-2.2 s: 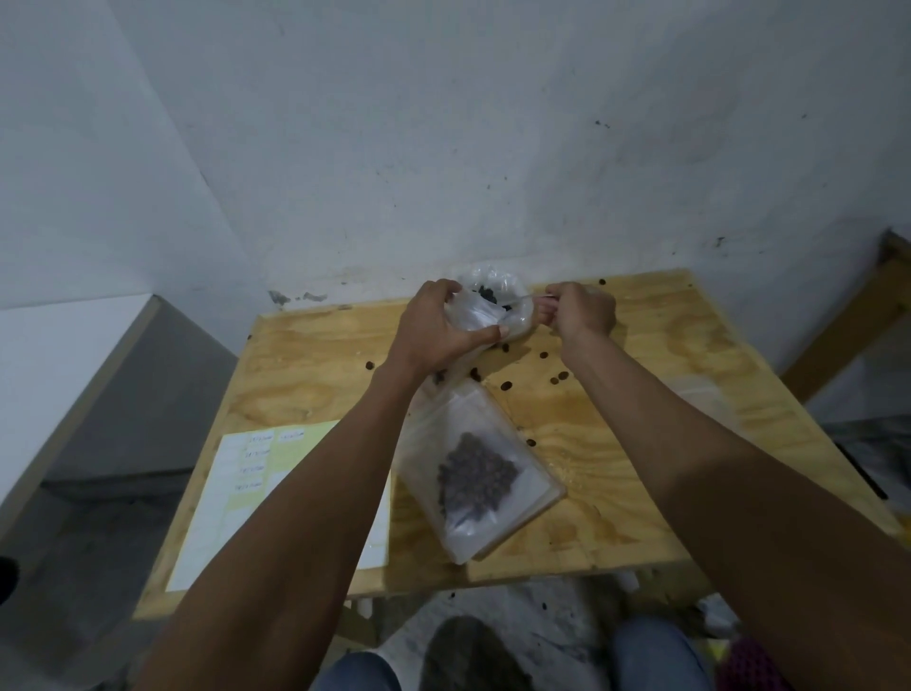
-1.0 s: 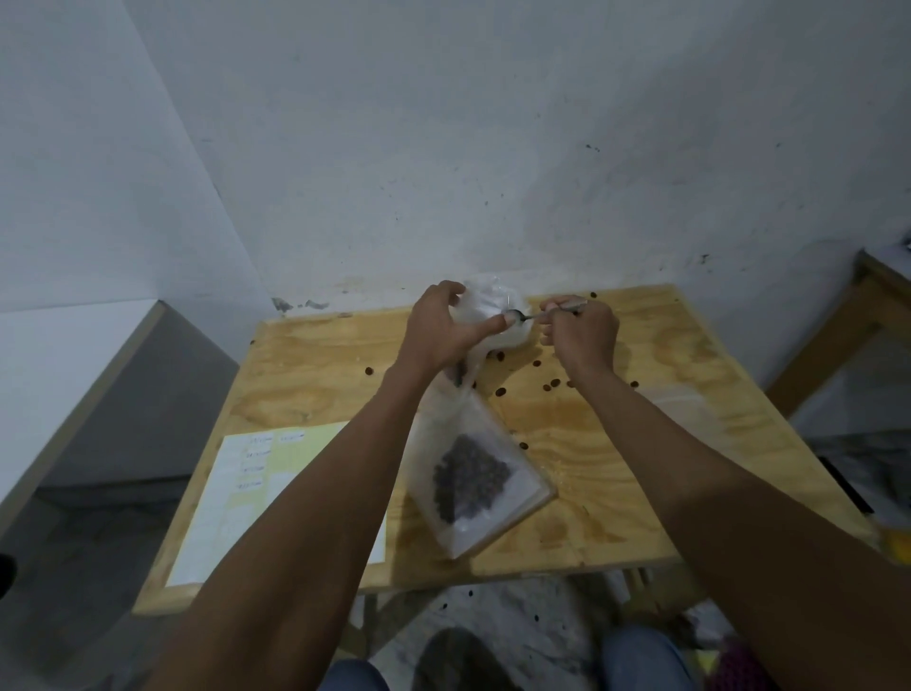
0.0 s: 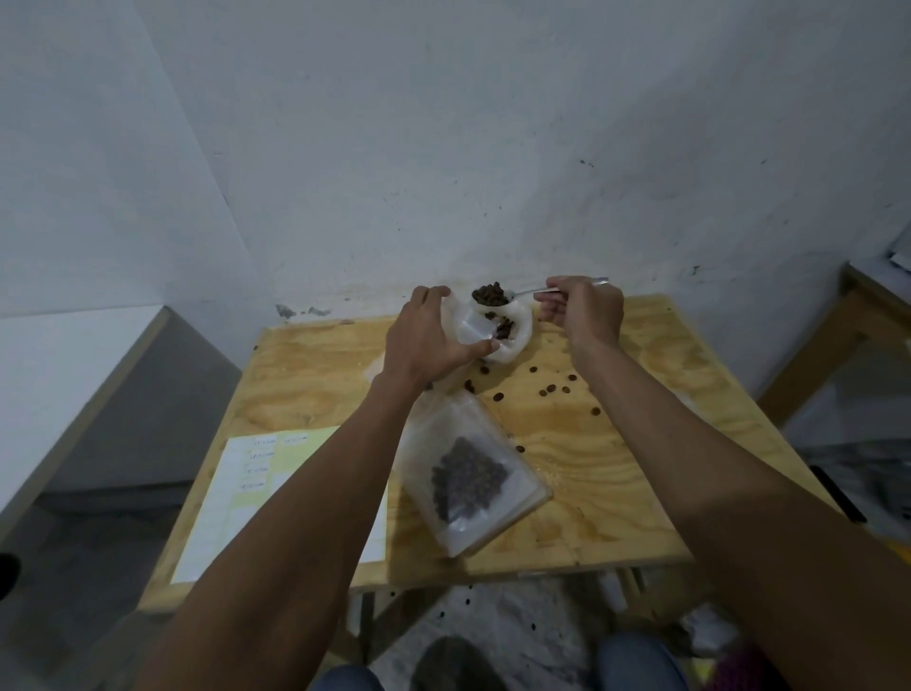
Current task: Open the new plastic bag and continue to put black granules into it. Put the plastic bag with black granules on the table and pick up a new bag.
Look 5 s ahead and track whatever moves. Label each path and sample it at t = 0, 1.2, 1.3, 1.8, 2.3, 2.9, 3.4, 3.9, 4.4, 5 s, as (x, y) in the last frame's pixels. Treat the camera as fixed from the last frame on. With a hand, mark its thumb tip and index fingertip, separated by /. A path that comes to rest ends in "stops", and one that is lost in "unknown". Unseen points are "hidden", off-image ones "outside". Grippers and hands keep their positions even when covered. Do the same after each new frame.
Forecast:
metal spoon: (538, 291) hidden hidden hidden hidden hidden hidden (544, 339) stops
clear zip pouch: (444, 349) (420, 322) (416, 320) (425, 372) (401, 398) (412, 431) (419, 443) (456, 472) (467, 465) (471, 465)
left hand: (497, 340)/(447, 290) (470, 290)/(402, 242) (469, 284)/(398, 232) (415, 276)/(408, 272) (403, 304)/(382, 295) (384, 323)/(389, 309) (363, 372)/(381, 359) (406, 421)/(385, 425) (419, 405)/(398, 393) (590, 379)/(580, 379)
right hand: (559, 294)/(550, 289) (457, 266)/(469, 280) (455, 259)/(468, 263) (440, 270)/(443, 260) (426, 291)/(427, 279) (418, 309)/(427, 287) (449, 342)/(452, 313) (463, 383)/(467, 374) (482, 388)/(486, 381) (654, 367)/(651, 364)

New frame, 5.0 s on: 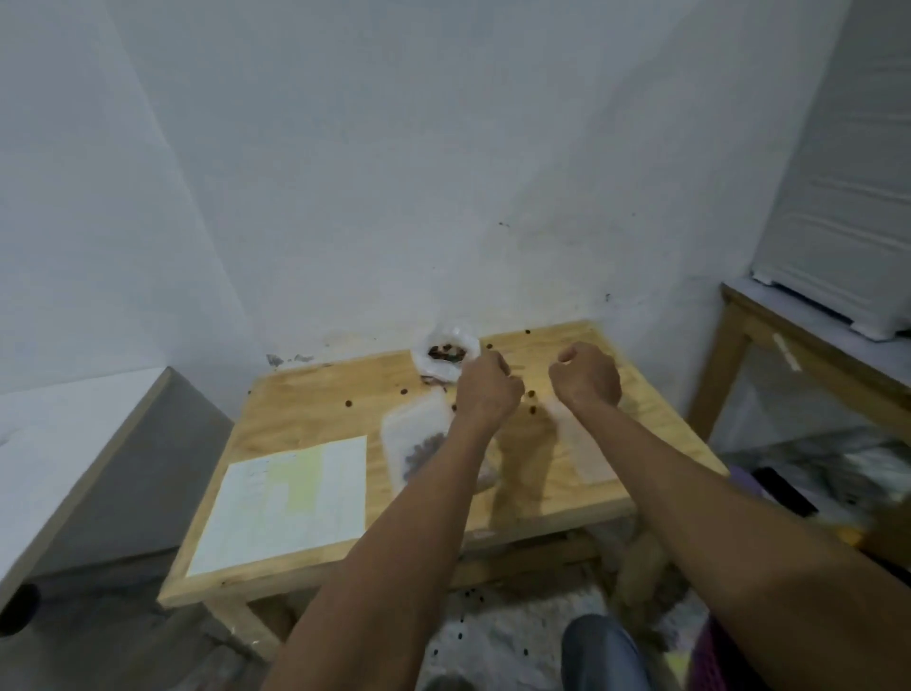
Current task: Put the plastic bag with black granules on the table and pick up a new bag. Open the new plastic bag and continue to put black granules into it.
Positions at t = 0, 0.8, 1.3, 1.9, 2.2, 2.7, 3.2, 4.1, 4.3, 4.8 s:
clear zip pouch: (588, 442) (598, 398) (482, 356) (407, 342) (406, 337) (406, 345) (412, 362) (401, 347) (400, 357) (415, 317)
left hand: (513, 377)/(507, 379) (557, 370)/(552, 353) (461, 307)/(445, 292) (415, 292)/(399, 287) (404, 319)/(405, 290) (406, 321)/(397, 310) (396, 336)/(411, 315) (397, 316)/(405, 303) (404, 319)/(415, 306) (416, 294)/(418, 281)
right hand: (563, 365)/(561, 364) (622, 346)/(621, 368) (507, 312)/(506, 310) (415, 306)/(434, 307) (404, 310)/(419, 285) (428, 318)/(426, 294) (420, 330)/(411, 321) (428, 306)/(410, 298) (433, 314)/(415, 303) (457, 269)/(437, 257)

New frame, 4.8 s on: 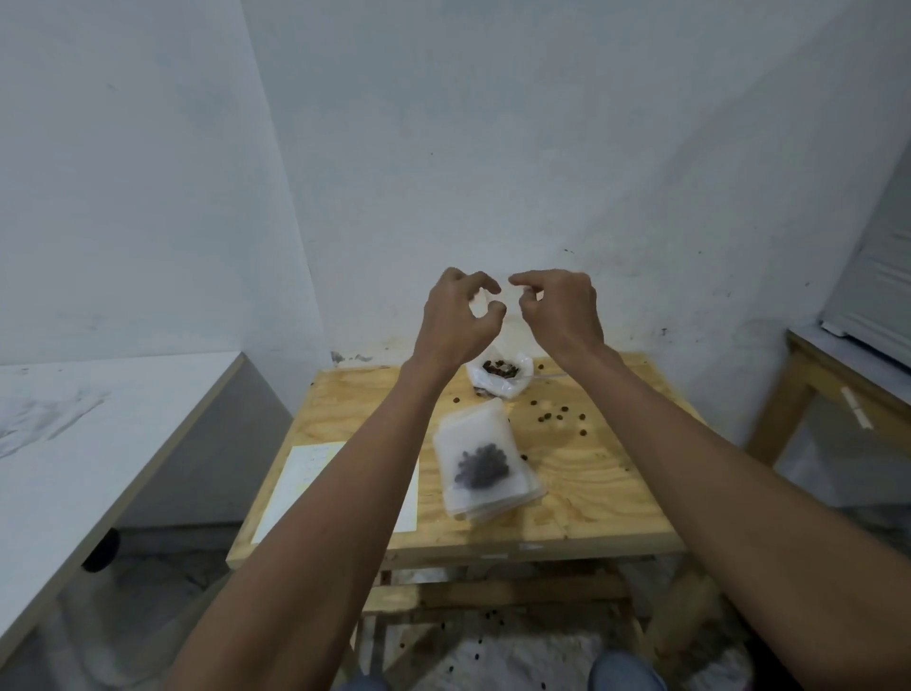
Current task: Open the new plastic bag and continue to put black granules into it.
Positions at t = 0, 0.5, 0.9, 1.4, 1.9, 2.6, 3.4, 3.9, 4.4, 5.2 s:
metal spoon: (540, 375) (540, 375) (540, 375) (528, 372) (517, 356) (530, 354) (525, 370) (536, 348) (512, 340) (531, 360)
clear zip pouch: (498, 328) (489, 320) (450, 365) (463, 383) (466, 384) (464, 380) (470, 381) stops
left hand: (497, 308)/(498, 296) (521, 334)/(476, 257) (485, 340)/(449, 307) (499, 362)/(474, 336) (504, 355)/(483, 344) (499, 362)/(479, 335) (506, 368)/(486, 331) (493, 374)/(470, 333) (497, 369)/(471, 334) (508, 344)/(483, 321)
right hand: (535, 288)/(517, 276) (514, 302)/(494, 287) (551, 343)/(558, 349) (537, 371)/(560, 357) (511, 351)/(514, 351) (542, 352)/(536, 352) (528, 371)/(526, 370) (550, 348)/(545, 349) (521, 334)/(517, 338) (541, 356)/(534, 359)

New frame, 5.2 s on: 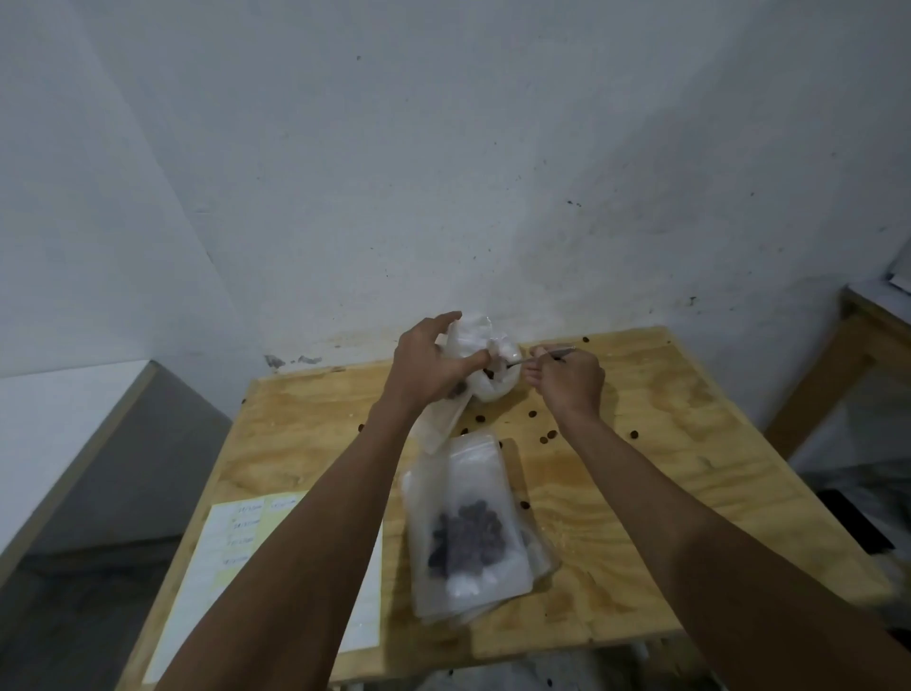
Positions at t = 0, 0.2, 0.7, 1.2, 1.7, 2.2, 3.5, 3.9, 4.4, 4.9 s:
metal spoon: (527, 360) (526, 363) (536, 359) (541, 315) (535, 318) (530, 361) (550, 328) (538, 319) (536, 353) (543, 361)
clear zip pouch: (450, 395) (457, 388) (446, 391) (441, 387) (439, 388) (459, 388) (451, 390) (451, 389) (454, 383) (480, 349)
crumpled white plastic bag of granules: (491, 362) (495, 360) (491, 363) (491, 363) (491, 363) (503, 364) (503, 364) (503, 364) (503, 364) (511, 353)
left hand: (495, 348)/(459, 310) (507, 343)/(472, 304) (493, 369)/(457, 316) (484, 377)/(446, 316) (479, 366)/(433, 319) (501, 343)/(469, 325) (493, 384)/(446, 328) (494, 366)/(444, 317) (495, 333)/(449, 347) (502, 286)/(467, 318)
right hand: (540, 353)/(531, 358) (528, 364)/(521, 369) (551, 364)/(539, 359) (562, 315)/(552, 314) (558, 308)/(544, 310) (544, 354)/(534, 357) (572, 328)/(564, 327) (561, 311)/(546, 314) (548, 349)/(535, 347) (548, 360)/(536, 363)

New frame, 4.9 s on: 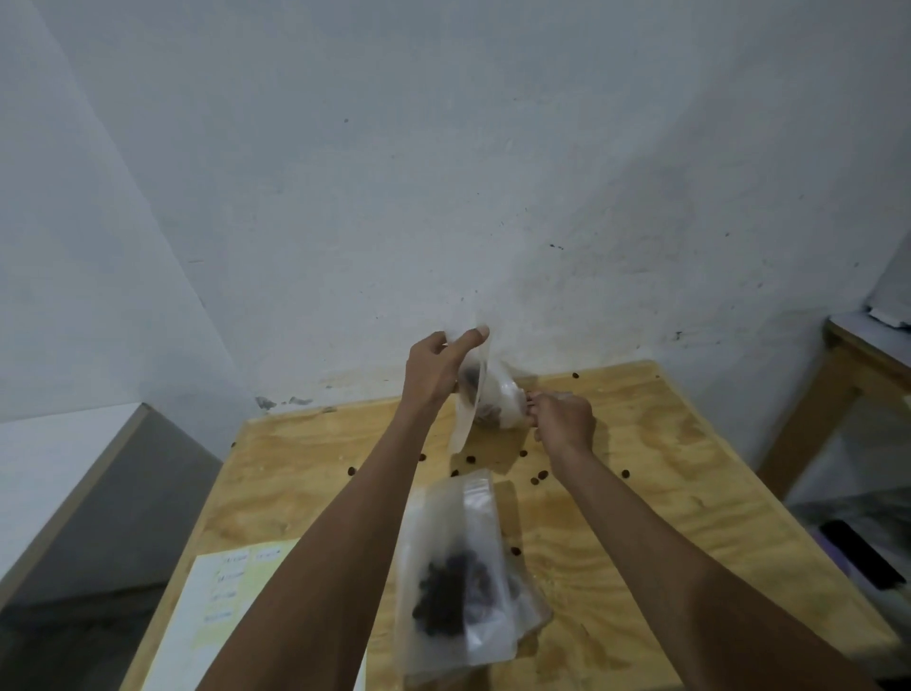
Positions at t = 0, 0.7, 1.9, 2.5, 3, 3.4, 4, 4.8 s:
metal spoon: (532, 400) (540, 406) (551, 359) (557, 392) (550, 402) (544, 415) (548, 408) (511, 366)
clear zip pouch: (468, 390) (433, 430) (437, 436) (465, 423) (476, 398) (472, 400) (441, 428) (434, 429)
crumpled white plastic bag of granules: (498, 395) (503, 408) (503, 408) (503, 408) (515, 400) (508, 407) (497, 417) (485, 442)
left hand: (488, 329)/(456, 359) (471, 392)/(442, 376) (482, 395)/(434, 354) (502, 375)/(471, 361) (499, 348)/(480, 350) (500, 351)/(478, 346) (482, 385)/(455, 361) (487, 406)/(442, 345)
right hand: (537, 399)/(525, 403) (559, 415)/(545, 403) (581, 351)/(559, 350) (576, 382)/(559, 389) (562, 395)/(543, 402) (563, 407)/(543, 410) (572, 404)/(554, 400) (545, 341)/(525, 352)

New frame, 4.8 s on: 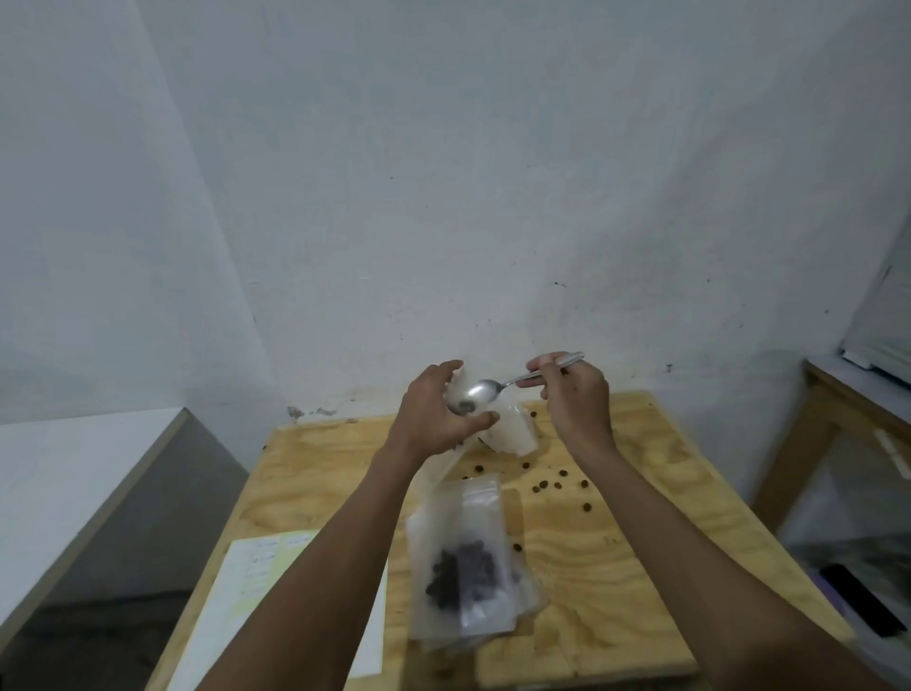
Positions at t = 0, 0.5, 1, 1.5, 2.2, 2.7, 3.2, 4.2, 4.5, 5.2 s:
metal spoon: (518, 380) (505, 432) (508, 418) (515, 419) (533, 424) (542, 426) (545, 437) (534, 427) stops
clear zip pouch: (450, 435) (447, 424) (447, 439) (444, 439) (451, 425) (475, 410) (488, 400) (470, 419) (488, 401) (450, 428)
crumpled white plastic bag of granules: (510, 427) (510, 427) (510, 427) (510, 427) (495, 411) (506, 406) (507, 407) (501, 415) (515, 407) (503, 415)
left hand: (497, 415)/(459, 363) (473, 380)/(459, 380) (474, 396)/(458, 406) (471, 397)/(454, 409) (467, 375)/(451, 393) (488, 358)/(484, 376) (497, 340)/(483, 360) (483, 373)/(470, 388) (501, 346)/(493, 367) (479, 389)/(463, 396)
right hand: (548, 361)/(530, 369) (513, 423)/(500, 428) (520, 406)/(507, 411) (532, 409)/(518, 413) (556, 411)/(540, 418) (558, 416)/(542, 424) (561, 438)/(546, 432) (546, 422)/(531, 422) (550, 426)/(536, 444) (554, 434)/(539, 426)

